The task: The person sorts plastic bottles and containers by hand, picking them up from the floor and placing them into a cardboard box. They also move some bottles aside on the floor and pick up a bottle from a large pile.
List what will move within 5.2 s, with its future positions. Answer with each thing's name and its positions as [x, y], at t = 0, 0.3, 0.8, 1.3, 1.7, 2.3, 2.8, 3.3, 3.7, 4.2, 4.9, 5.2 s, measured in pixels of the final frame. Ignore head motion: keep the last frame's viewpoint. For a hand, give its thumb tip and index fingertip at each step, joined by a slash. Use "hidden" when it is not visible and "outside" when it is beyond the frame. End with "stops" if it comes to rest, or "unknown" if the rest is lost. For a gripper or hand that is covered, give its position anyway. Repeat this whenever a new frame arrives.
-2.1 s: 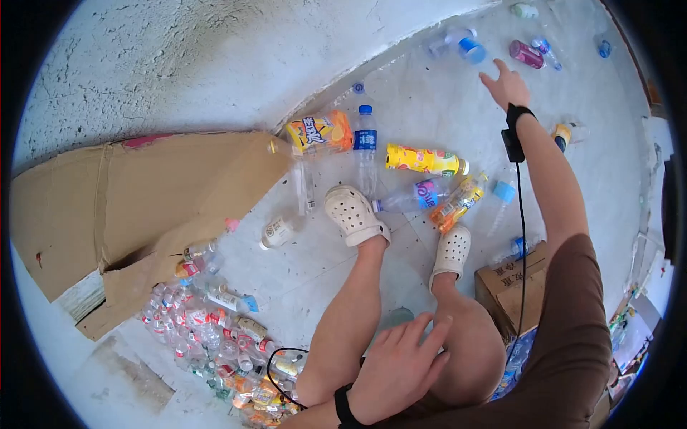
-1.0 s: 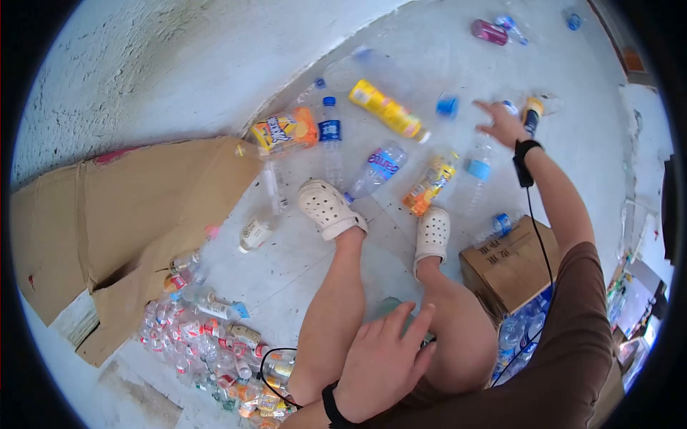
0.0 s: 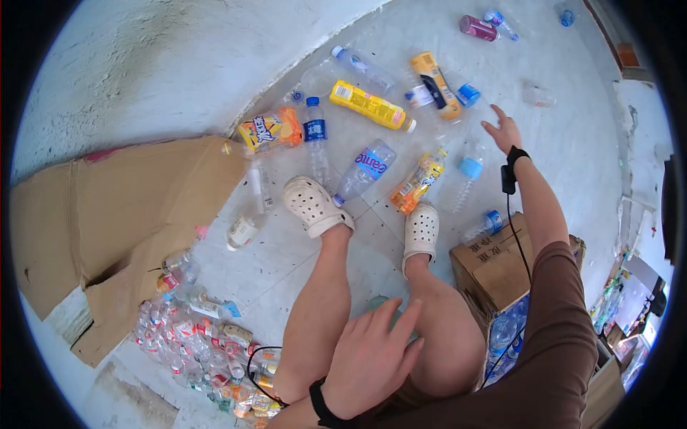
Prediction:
clear bottle with bright blue label: [467, 95] [433, 91] [388, 108] [483, 179] [463, 176] [584, 402] [547, 414] [531, 402] [518, 395] [511, 390] hidden hidden
orange and navy bottle: [436, 86] [400, 88] [366, 105] [388, 87] stops
clear bottle with white label: [419, 97] [386, 104] [367, 133] [372, 115] stops
left hand: [416, 342]/[416, 303] [416, 349]/[418, 312] [378, 346]/[375, 316] [374, 356]/[370, 329] [380, 344]/[374, 317] [309, 404]/[302, 382] [261, 420]/[252, 407] [272, 424]/[261, 411] [273, 420]/[261, 406] [267, 415]/[258, 404] outside [244, 367]/[241, 346]
right hand: [483, 123]/[493, 104] [447, 123]/[459, 103] [420, 138]/[424, 107] [483, 197]/[498, 193] [462, 201]/[482, 189] [562, 400]/[565, 383] [537, 404]/[535, 396] [514, 399]/[512, 395] [502, 391]/[498, 387] [508, 388]/[504, 386] outside [341, 266]/[339, 262]

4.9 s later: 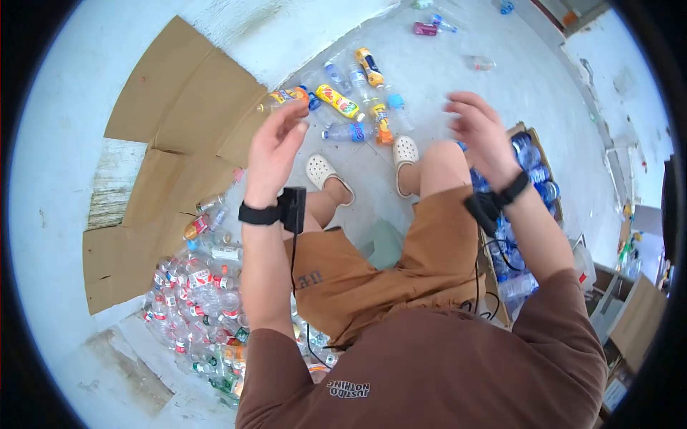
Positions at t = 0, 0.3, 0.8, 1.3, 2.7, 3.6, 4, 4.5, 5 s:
Ganten water bottle: [350, 132] [350, 132] [340, 134] [337, 145] [561, 278] [555, 267] [553, 267] hidden hidden
left hand: [302, 125]/[304, 105] [285, 109]/[287, 101] [301, 105]/[299, 94] [299, 105]/[300, 97] [303, 230]/[301, 210] [302, 240]/[304, 221] [307, 232]/[302, 215] [306, 197]/[307, 181] [280, 120]/[285, 112]
right hand: [459, 107]/[450, 98] [340, 117]/[339, 119] [356, 135]/[352, 125] [344, 162]/[357, 152] [569, 272]/[561, 277] [571, 259]/[569, 262] [569, 255]/[569, 255] [583, 214]/[579, 205] [390, 105]/[379, 109]

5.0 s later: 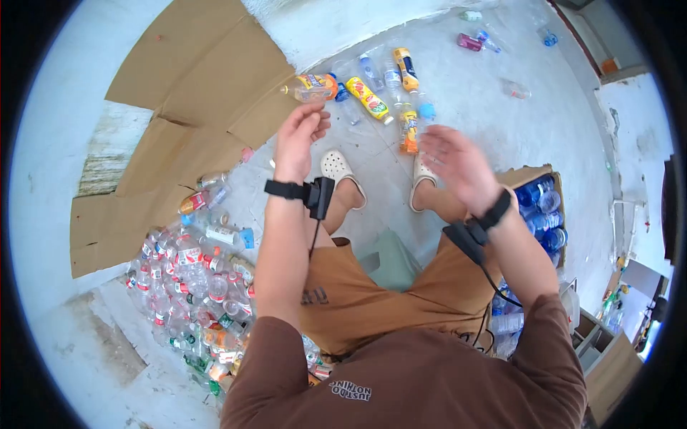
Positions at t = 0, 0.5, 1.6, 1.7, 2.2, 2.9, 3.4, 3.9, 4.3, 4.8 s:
clear bottle with dark blue label and cap: [345, 101] [347, 101] [530, 157] [590, 219] [553, 281] [538, 261] [547, 252] hidden hidden hidden
left hand: [314, 115]/[321, 107] [337, 109]/[336, 94] [354, 112]/[356, 104] [357, 113]/[359, 104] [367, 131]/[368, 120] [350, 132]/[352, 120] [354, 130]/[356, 118] [372, 112]/[375, 101] [389, 120]/[391, 106] [400, 122]/[406, 108]
right hand: [445, 130]/[431, 130] [352, 120]/[370, 112] [540, 225]/[525, 212] [576, 275]/[570, 259] [537, 316]/[550, 312] [532, 286]/[550, 281] [553, 257]/[561, 244] [466, 117]/[465, 118] [449, 151]/[460, 152] [458, 171]/[474, 169]

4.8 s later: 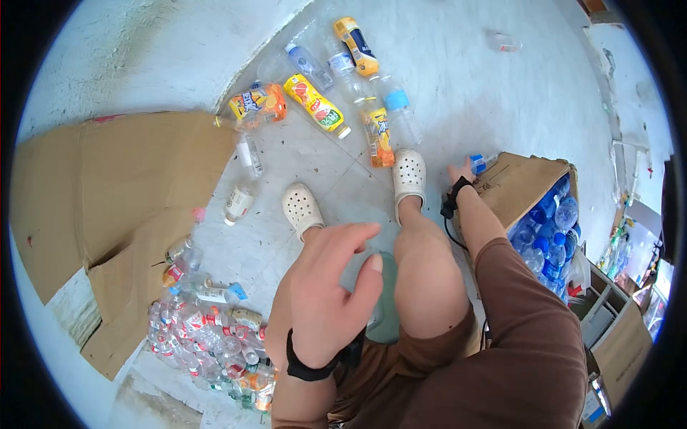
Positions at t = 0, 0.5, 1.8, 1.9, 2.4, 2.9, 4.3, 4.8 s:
clear bottle with blue and white label: [476, 165] [538, 171] [548, 239] stops
clear bottle with light blue label: [399, 108] [399, 108] [399, 108] [399, 108] [399, 108] [404, 109] [565, 326] [560, 308]
left hand: [364, 262]/[369, 230] [362, 278]/[366, 252] [326, 305]/[325, 284] [323, 313]/[321, 291] [300, 318]/[295, 297] [290, 284]/[288, 258] [302, 284]/[303, 261] [296, 286]/[295, 265]
right hand: [448, 167]/[468, 157] [517, 184]/[532, 152] [529, 267]/[539, 243] [526, 256]/[534, 229] [427, 160]/[425, 153] [406, 144]/[424, 132] [542, 342]/[552, 337] [541, 327]/[547, 318]

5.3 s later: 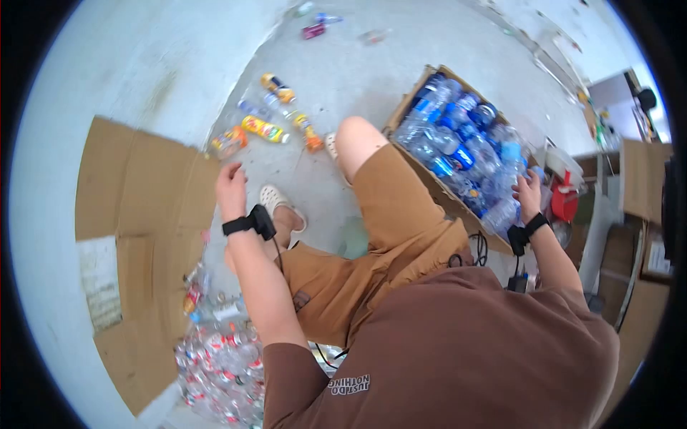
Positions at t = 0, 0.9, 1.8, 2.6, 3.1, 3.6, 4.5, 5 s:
small clear bottle with orange label: [307, 131] hidden [297, 137] [218, 167] [350, 347] [356, 418] hidden hidden
left hand: [241, 170]/[239, 163] [238, 160]/[236, 159] [229, 156]/[231, 160] [219, 279]/[202, 260] [338, 382]/[339, 375] [334, 419]/[335, 419] [192, 237]/[192, 222] [229, 163]/[222, 155]
right hand: [518, 175]/[526, 171] [274, 141]/[272, 145] [284, 159]/[282, 164] [236, 253]/[219, 227] [294, 208]/[286, 199] [312, 209]/[302, 200] [280, 170]/[281, 175] [283, 144]/[295, 136]

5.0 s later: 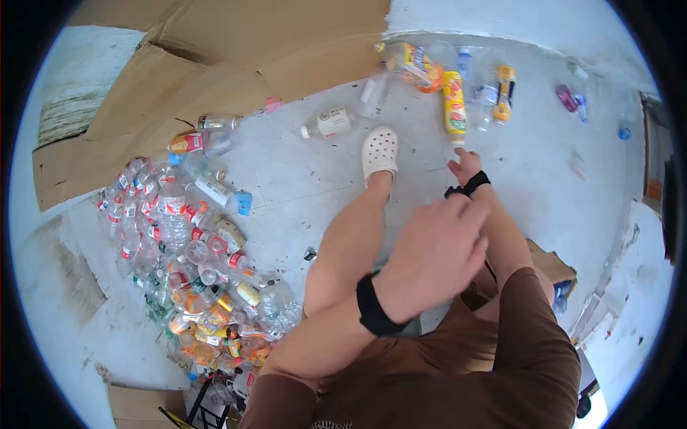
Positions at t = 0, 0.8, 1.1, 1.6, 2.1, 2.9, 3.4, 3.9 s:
yellow bottle with white cap: [454, 106] [464, 153] [480, 323] [211, 286] [252, 359] [227, 357] stops
left hand: [477, 242]/[483, 210] [450, 218]/[446, 176] [444, 302]/[449, 226] [216, 338]/[214, 321] [253, 380]/[253, 372] [266, 338]/[265, 326] [266, 337]/[264, 326] [280, 392]/[276, 365]
right hand: [454, 149]/[465, 150] [483, 200]/[466, 212] [507, 366]/[490, 361] [478, 303]/[455, 299] [447, 282]/[434, 284] [454, 292]/[444, 286] [451, 291]/[443, 288] [463, 313]/[452, 308]

